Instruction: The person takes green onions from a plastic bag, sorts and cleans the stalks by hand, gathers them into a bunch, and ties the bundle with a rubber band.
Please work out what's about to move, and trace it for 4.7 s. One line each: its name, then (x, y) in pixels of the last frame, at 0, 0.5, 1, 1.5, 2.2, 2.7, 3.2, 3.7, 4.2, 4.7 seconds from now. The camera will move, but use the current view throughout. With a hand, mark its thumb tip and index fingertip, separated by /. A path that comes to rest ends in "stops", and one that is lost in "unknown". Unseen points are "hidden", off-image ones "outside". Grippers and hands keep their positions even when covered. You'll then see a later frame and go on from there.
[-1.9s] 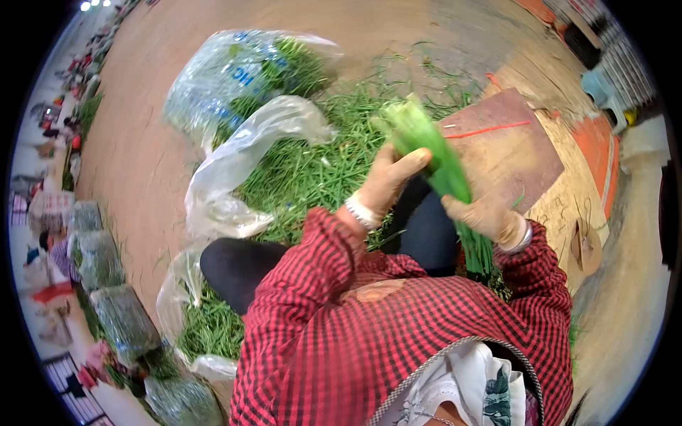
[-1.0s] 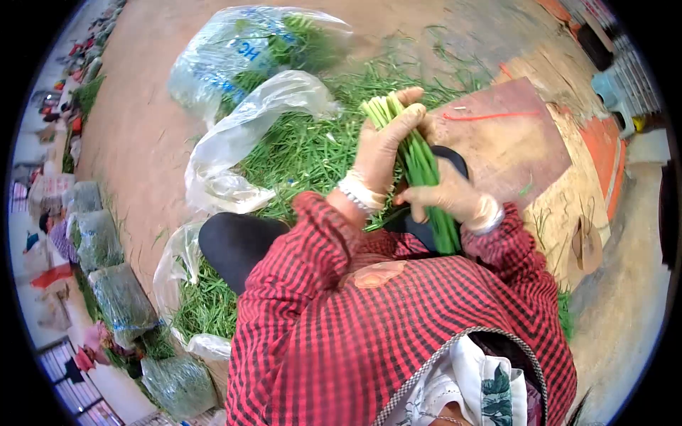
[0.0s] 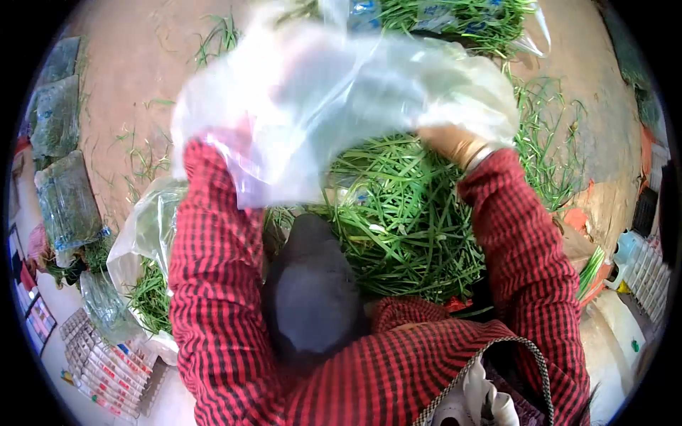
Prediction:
large clear plastic bag: (320, 101) (297, 86) (273, 123) (251, 65) (246, 105) (235, 98) stops
thick bunch of green onions: hidden hidden hidden (281, 144) (281, 144) (294, 149) (284, 145) (281, 152) (247, 127) (227, 116)
left hand: (335, 85)/(334, 83) (300, 133)/(282, 116) (228, 202)/(225, 188) (236, 60)/(236, 53) (330, 234)/(338, 228) (323, 181)/(319, 138) (315, 182)/(312, 145) (315, 192)/(312, 140) (319, 177)/(319, 114) (248, 131)/(247, 122)
right hand: (414, 119)/(423, 105) (469, 101)/(476, 105) (400, 104)/(395, 107) (366, 38)/(365, 33) (358, 139)/(362, 137) (345, 131)/(356, 127) (338, 138)/(352, 139) (330, 150)/(345, 145) (331, 110)/(323, 126) (360, 179)/(365, 163)

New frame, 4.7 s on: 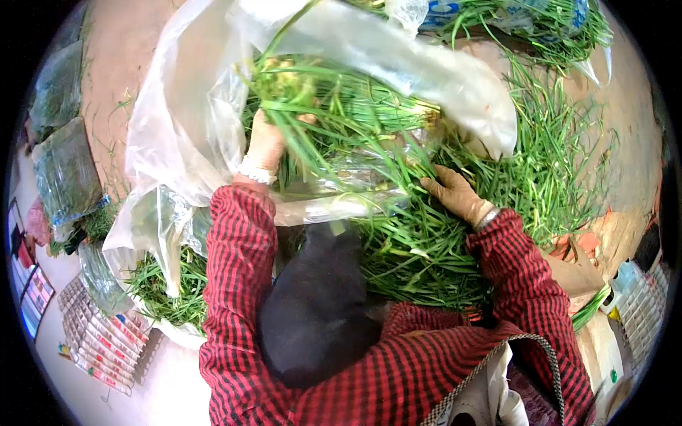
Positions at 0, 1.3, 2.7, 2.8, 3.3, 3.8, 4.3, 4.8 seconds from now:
thick bunch of green onions: (298, 101) (304, 115) outside hidden (663, 243) (588, 114) (591, 114) (635, 255)
left hand: (307, 113)/(305, 100) (285, 119)/(317, 114) unknown
right hand: (420, 182)/(424, 163) (371, 115)/(364, 90) unknown

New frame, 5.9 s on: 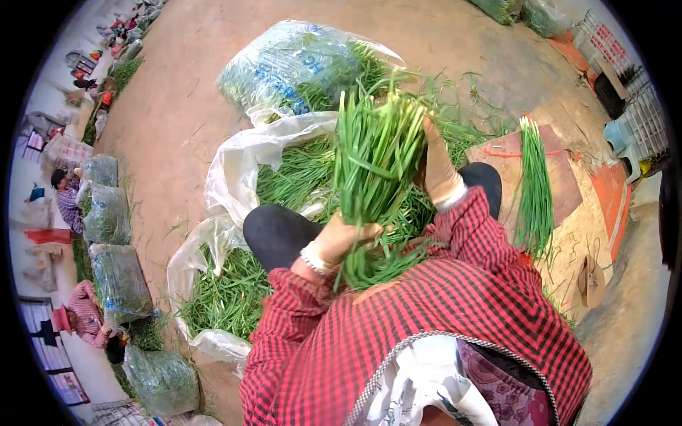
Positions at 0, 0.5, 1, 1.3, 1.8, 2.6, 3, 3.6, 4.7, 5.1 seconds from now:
thick bunch of green onions: (371, 181) (333, 248) (339, 266) (343, 262) (333, 252) (323, 242) (326, 234) (312, 234) (319, 235) (318, 233)
left hand: (380, 230)/(382, 211) (334, 284)/(335, 279) (348, 290)/(356, 267) (343, 277)/(356, 261) (328, 298)/(332, 269) (321, 284)/(318, 265) (327, 271)/(319, 248) (313, 271)/(318, 259) (316, 280)/(325, 265) (316, 281)/(320, 259)
right hand: (429, 115)/(392, 108) (415, 122)/(410, 126) (353, 270)/(330, 247) (345, 246)/(333, 239) (409, 97)/(403, 107) (390, 157)/(392, 155) (364, 197)/(374, 194) (365, 204)/(360, 176) (372, 218)/(361, 205) (377, 185)/(369, 187)

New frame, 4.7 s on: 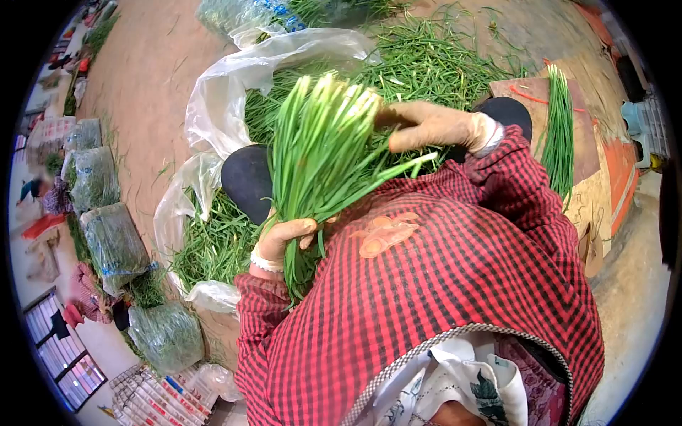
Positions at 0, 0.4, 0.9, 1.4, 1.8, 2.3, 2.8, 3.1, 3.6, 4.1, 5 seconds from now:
thick bunch of green onions: (314, 165) (312, 163) (313, 160) (331, 179) (320, 184) (315, 178) (311, 170) (331, 179) (345, 190) (357, 199) (363, 193)
left hand: (311, 223)/(322, 203) (312, 224)/(316, 195) (311, 218)/(310, 195) (308, 218)/(307, 182) (278, 215)/(302, 171) (279, 200)/(299, 160) (275, 212)/(285, 167) (279, 208)/(301, 172) (293, 208)/(313, 177) (301, 209)/(324, 183) (306, 206)/(331, 176)
right hand: (386, 143)/(368, 127) (392, 103)/(380, 105) (375, 146)/(359, 135) (420, 90)/(421, 64) (360, 171)/(357, 159) (337, 150)/(358, 140) (431, 91)/(431, 102) (410, 72)/(411, 48) (403, 90)/(408, 86) (396, 113)/(401, 117) (391, 137)/(390, 135)

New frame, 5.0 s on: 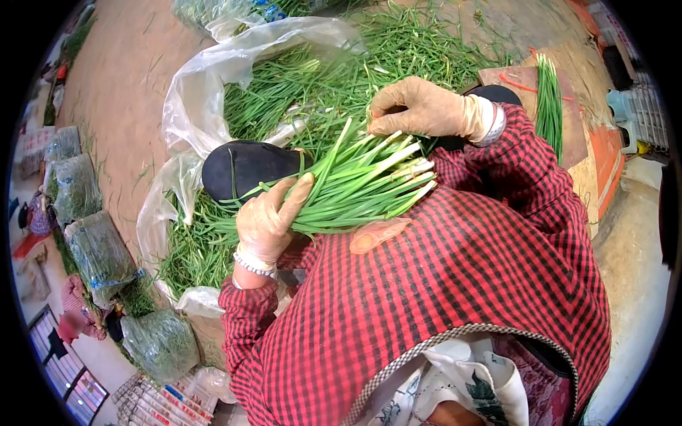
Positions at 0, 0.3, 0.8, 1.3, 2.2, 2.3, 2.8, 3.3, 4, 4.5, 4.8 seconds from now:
thick bunch of green onions: (346, 190) (335, 175) (324, 160) (327, 158) (282, 135) (275, 131) (351, 68) (371, 95) (371, 132) stops
left hand: (289, 205)/(313, 174) (278, 207)/(292, 169) (272, 208)/(288, 158) (270, 199)/(288, 153) (298, 176)/(301, 166) (297, 166)/(300, 155) (371, 124)/(322, 65) (295, 52)/(326, 36) (327, 90)/(338, 42) (336, 96)/(346, 47) (341, 98)/(352, 45)
right hand: (374, 130)/(373, 129) (409, 72)/(405, 62) (407, 81)/(399, 81) (384, 119)/(380, 116) (375, 119)/(380, 123) (363, 122)/(362, 130) (328, 53)/(317, 47) (375, 132)/(382, 50) (373, 86)/(378, 76) (361, 61)/(356, 51) (362, 74)/(357, 62)

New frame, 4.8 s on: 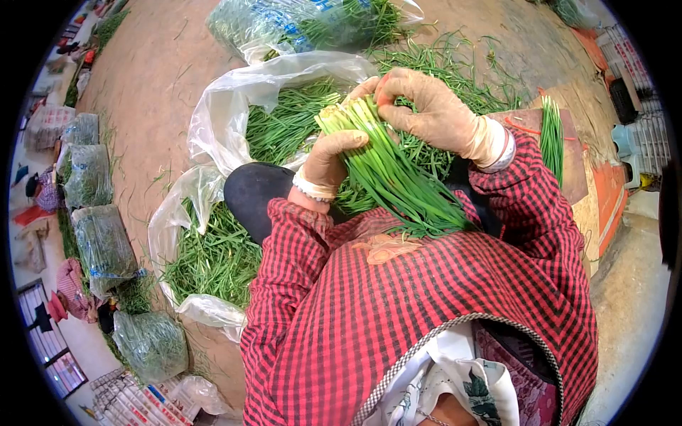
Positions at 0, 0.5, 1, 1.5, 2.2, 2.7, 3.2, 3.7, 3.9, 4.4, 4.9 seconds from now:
thick bunch of green onions: (389, 170) (392, 171) (394, 166) (396, 167) (375, 154) (309, 123) (403, 137) (389, 142) (375, 131) (395, 127) (444, 116)
left hand: (364, 137)/(376, 90) (377, 134)/(391, 116) (374, 130)/(387, 84) (375, 125)/(376, 92) (328, 103)/(329, 69) (246, 95)/(239, 74) (240, 73)/(258, 58) (404, 98)/(384, 75) (394, 102)/(371, 69) (406, 116)/(384, 68) (448, 138)/(433, 52)
right hand: (383, 118)/(380, 107) (359, 99)/(361, 94) outside (373, 116)/(372, 97) (411, 49)/(411, 43) (364, 129)/(359, 51) (393, 137)/(367, 119) (374, 147)/(369, 127) (423, 86)/(423, 66) (459, 38)/(448, 32) (464, 67)/(455, 67)

